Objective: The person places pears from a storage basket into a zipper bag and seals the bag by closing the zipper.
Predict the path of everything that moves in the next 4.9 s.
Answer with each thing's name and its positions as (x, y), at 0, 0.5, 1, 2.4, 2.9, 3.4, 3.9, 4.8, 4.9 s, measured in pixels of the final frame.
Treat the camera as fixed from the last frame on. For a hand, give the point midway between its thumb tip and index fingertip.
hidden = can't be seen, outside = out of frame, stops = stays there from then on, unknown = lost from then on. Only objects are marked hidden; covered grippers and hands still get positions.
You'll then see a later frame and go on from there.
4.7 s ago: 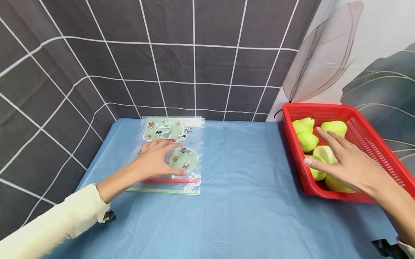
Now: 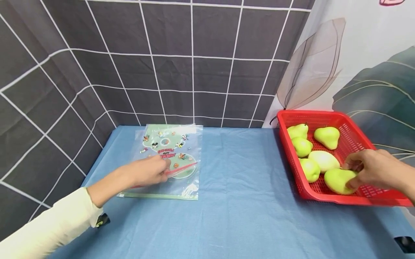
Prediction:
clear Mickey bag with red zipper: (167, 155) (165, 166) (174, 177) (206, 177) (206, 178) (208, 178) (217, 168) (227, 154) (228, 153)
green pear: hidden hidden hidden (256, 119) (251, 123) (247, 125) (251, 131) stops
left hand: (168, 178) (176, 170) (197, 160) (232, 146) (233, 141) (231, 140) (236, 130) (247, 113) (247, 112)

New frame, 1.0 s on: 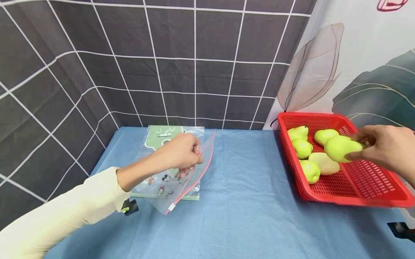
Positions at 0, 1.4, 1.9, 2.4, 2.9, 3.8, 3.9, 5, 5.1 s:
clear Mickey bag with red zipper: (176, 176) (208, 176) (208, 178) (210, 177) (219, 168) (228, 154) (230, 153) (235, 146) (234, 147)
green pear: hidden (257, 120) (252, 124) (248, 126) (252, 132) (255, 129) (253, 131) (227, 172) (227, 171)
left hand: (199, 160) (233, 146) (234, 142) (233, 140) (238, 131) (248, 114) (248, 113) (230, 111) (229, 111)

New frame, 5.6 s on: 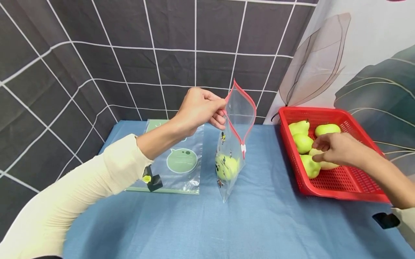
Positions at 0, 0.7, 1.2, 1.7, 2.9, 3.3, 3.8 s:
green pear: (310, 166) (312, 166) (312, 168) (314, 171) (322, 137) (312, 115) (272, 84)
right hand: (320, 155) (312, 166) (310, 168) (311, 173) (321, 135) (308, 113) (282, 85)

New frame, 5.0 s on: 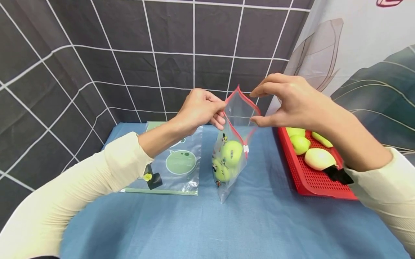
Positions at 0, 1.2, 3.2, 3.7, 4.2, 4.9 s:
green pear: (232, 153) (225, 146) stops
pale yellow pear: (320, 159) (320, 159) hidden hidden (332, 148) (302, 112)
right hand: (256, 109) (300, 127) unknown

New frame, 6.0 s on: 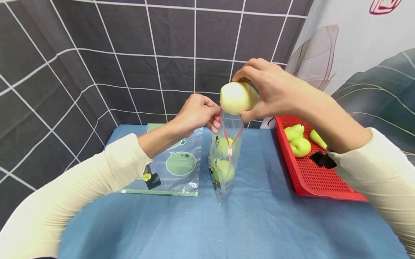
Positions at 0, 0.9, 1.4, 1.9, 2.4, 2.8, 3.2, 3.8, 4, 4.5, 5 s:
clear Mickey bag with red zipper: (225, 147) (231, 150) (230, 151) (229, 151) (230, 150) (234, 143) (228, 140) (230, 143) (230, 143) (227, 147) (228, 147)
green pear: (222, 172) (222, 181) (221, 183) (221, 183) (222, 183) (235, 175) (241, 166) (243, 169) stops
green pear: (224, 147) (218, 147) (211, 152) (210, 153) (211, 152) (215, 150) (207, 156) (208, 162) stops
pale yellow pear: (239, 98) (229, 159) (228, 160) (227, 160) (228, 160) (233, 152) (226, 149) (227, 154) stops
left hand: (224, 113) (222, 111) (223, 111) (223, 112) (224, 109) (217, 109) (216, 115) (219, 119) (217, 118) (242, 102) (253, 112)
right hand: (242, 99) (242, 107) (257, 101) (265, 107) (266, 134) (268, 121) (258, 107) (257, 112) (258, 112) (258, 115) (257, 116)

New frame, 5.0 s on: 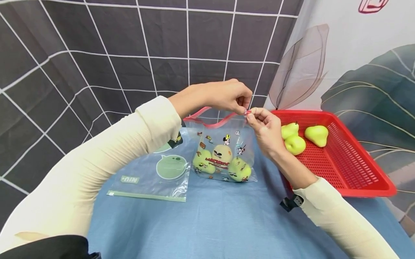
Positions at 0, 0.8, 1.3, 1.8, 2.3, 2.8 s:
clear Mickey bag with red zipper: (222, 146) (222, 148) (224, 147) (232, 145) (234, 148) (236, 144)
green pear: (239, 170) (239, 170) (241, 170) (247, 167) (247, 172) (249, 166)
left hand: (246, 111) (243, 111) (228, 112) (211, 116) (201, 118) (193, 116)
right hand: (251, 115) (254, 114) (265, 114) (275, 114) (281, 113) (289, 112)

